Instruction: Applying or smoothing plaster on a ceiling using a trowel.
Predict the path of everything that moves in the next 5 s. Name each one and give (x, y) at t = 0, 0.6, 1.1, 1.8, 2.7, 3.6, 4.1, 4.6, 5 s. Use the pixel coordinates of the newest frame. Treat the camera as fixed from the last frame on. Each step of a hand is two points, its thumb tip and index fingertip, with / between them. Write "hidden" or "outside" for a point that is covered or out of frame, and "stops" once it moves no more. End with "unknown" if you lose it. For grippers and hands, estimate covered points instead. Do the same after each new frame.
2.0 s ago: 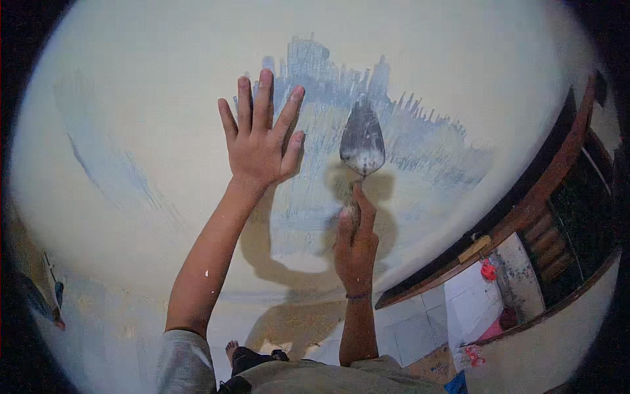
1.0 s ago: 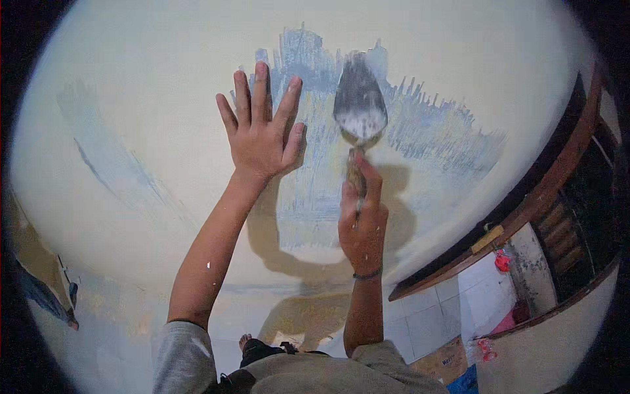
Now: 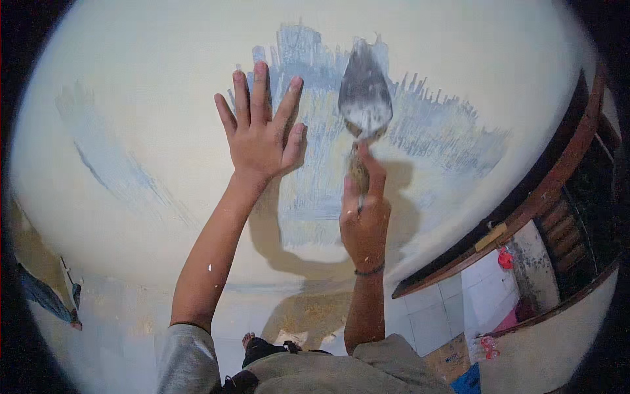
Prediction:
pointed metal trowel: (364, 102) (345, 97) (352, 112) (353, 77) (300, 159) (281, 95) (276, 169) (279, 159) (281, 143)
right hand: (348, 182)/(361, 152) (336, 183)/(346, 150) (342, 187)/(353, 155) (334, 174)/(349, 140) (296, 213)/(306, 186) (271, 181)/(284, 155) (266, 227)/(278, 208) (266, 213)/(283, 195) (263, 211)/(278, 192)

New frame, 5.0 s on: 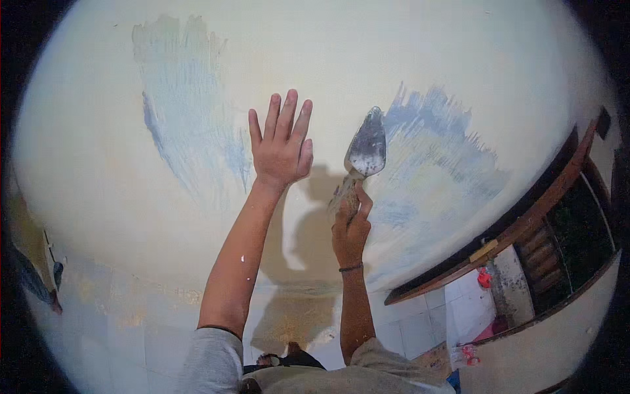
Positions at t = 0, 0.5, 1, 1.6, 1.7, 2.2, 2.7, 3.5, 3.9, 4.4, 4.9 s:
pointed metal trowel: (366, 152) (356, 164) (362, 152) (351, 189) (367, 157) (363, 178) (363, 166) (352, 178) (348, 181) (348, 181) (341, 200)
right hand: (341, 207)/(353, 192) (339, 216)/(351, 200) (341, 205)/(354, 188) (337, 227)/(349, 212) (347, 208)/(359, 192) (350, 226)/(360, 210) (349, 217)/(360, 199) (339, 223)/(350, 208) (335, 231)/(346, 215) (333, 227)/(344, 212) (329, 241)/(339, 231)

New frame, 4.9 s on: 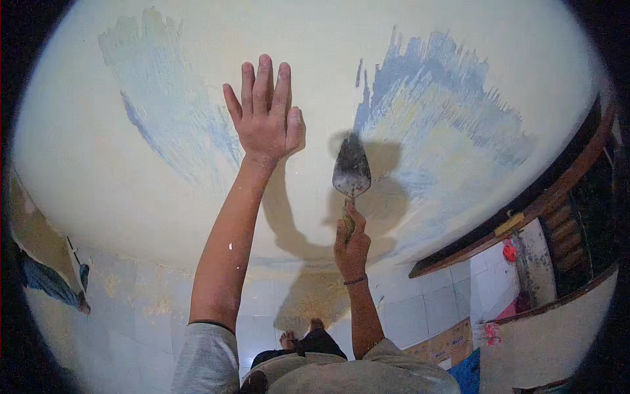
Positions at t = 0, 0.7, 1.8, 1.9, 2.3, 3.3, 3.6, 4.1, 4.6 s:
pointed metal trowel: (351, 172) (345, 148) (341, 133) (344, 160) (335, 151) (329, 87) (327, 175) (329, 158) (332, 176)
left hand: (294, 105)/(284, 65) (287, 107)/(277, 65) (282, 106)/(268, 68) (281, 109)/(267, 70) stops
right hand: (340, 218)/(350, 206) (335, 204)/(344, 187) (336, 200)/(347, 178) (338, 218)/(348, 198) (335, 213)/(343, 193) (325, 166)/(337, 140) (325, 217)/(332, 202) (326, 214)/(334, 197) (329, 225)/(336, 210)

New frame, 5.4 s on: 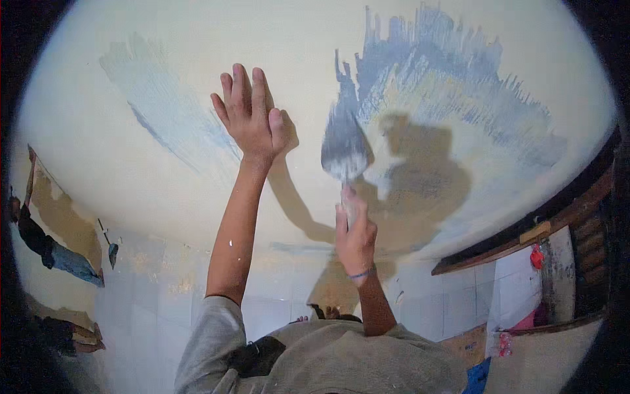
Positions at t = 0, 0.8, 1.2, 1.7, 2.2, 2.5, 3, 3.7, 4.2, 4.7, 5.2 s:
pointed metal trowel: (345, 150) (352, 120) (349, 168) (341, 166) (336, 176) (331, 156) (335, 185) (339, 156) (334, 171) (341, 132) (342, 184)
right hand: (340, 206)/(350, 187) (347, 188)/(356, 166) (349, 221)/(355, 204) (338, 216)/(344, 199) (330, 221)/(338, 207) (328, 212)/(336, 196) (327, 228)/(337, 214) (324, 209)/(336, 194) (326, 220)/(336, 205) (328, 201)/(339, 184) (333, 226)/(339, 213)

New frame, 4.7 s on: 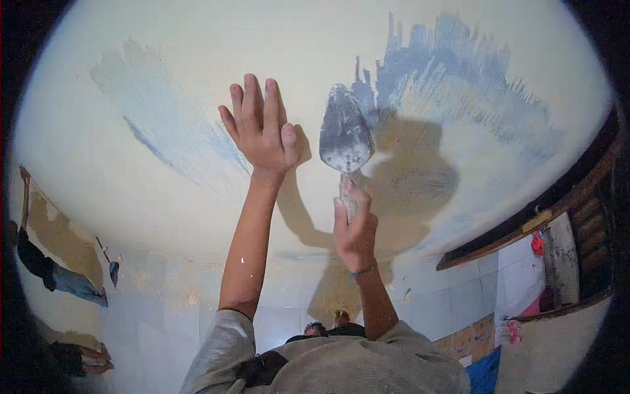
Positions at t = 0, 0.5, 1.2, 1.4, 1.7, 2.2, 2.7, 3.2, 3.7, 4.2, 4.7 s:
pointed metal trowel: (345, 139) (347, 190) (346, 169) (345, 190) (343, 191) (352, 180) (346, 184) (342, 184) (339, 170) (341, 184) (344, 189)
left hand: (286, 121)/(271, 81) (284, 121)/(269, 80) (285, 119)/(268, 79) (285, 119)/(269, 78) (292, 118)/(275, 79) (313, 171)/(300, 142) (351, 209)/(353, 208) (347, 206)/(351, 217) (347, 200)/(350, 216) (346, 204)/(348, 220) (350, 207)/(361, 225)
right hand: (337, 209)/(347, 191) (341, 233)/(346, 219) (338, 213)/(346, 198) (337, 224)/(345, 212) (335, 229)/(343, 216) (338, 229)/(352, 217) (355, 267)/(356, 255) (390, 134)/(405, 108) (388, 122)/(400, 96) unknown

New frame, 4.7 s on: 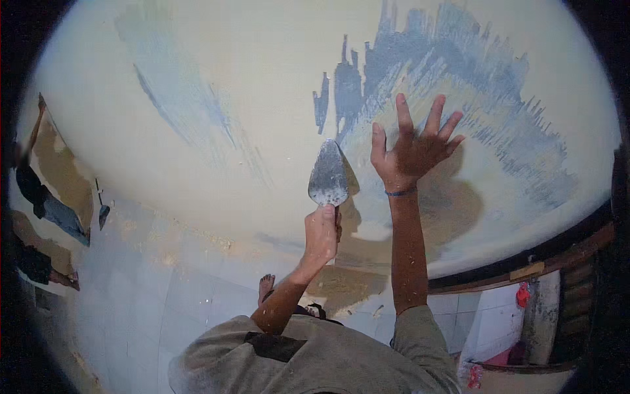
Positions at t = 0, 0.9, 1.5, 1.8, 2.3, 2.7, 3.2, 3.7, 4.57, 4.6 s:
pointed metal trowel: (328, 180) (331, 185) (337, 180) (336, 180) (327, 124) (341, 141) (340, 145) (346, 128) (343, 104) (336, 90)
left hand: (328, 200)/(337, 222) (327, 202)/(338, 223) (334, 198)/(339, 217) (330, 192)/(335, 211) (330, 165)/(337, 182) (339, 173)/(341, 181) (341, 165)/(340, 177) (344, 153)/(344, 172) (338, 145)/(342, 159) (334, 132)/(340, 147)
right hand: (377, 123)/(396, 96) (376, 124)/(396, 97) (380, 124)/(400, 98) (379, 124)/(400, 98) (382, 123)/(402, 96) (390, 109)/(404, 85) (386, 123)/(402, 101) (387, 121)/(403, 97) (395, 122)/(409, 102) (395, 121)/(408, 100)

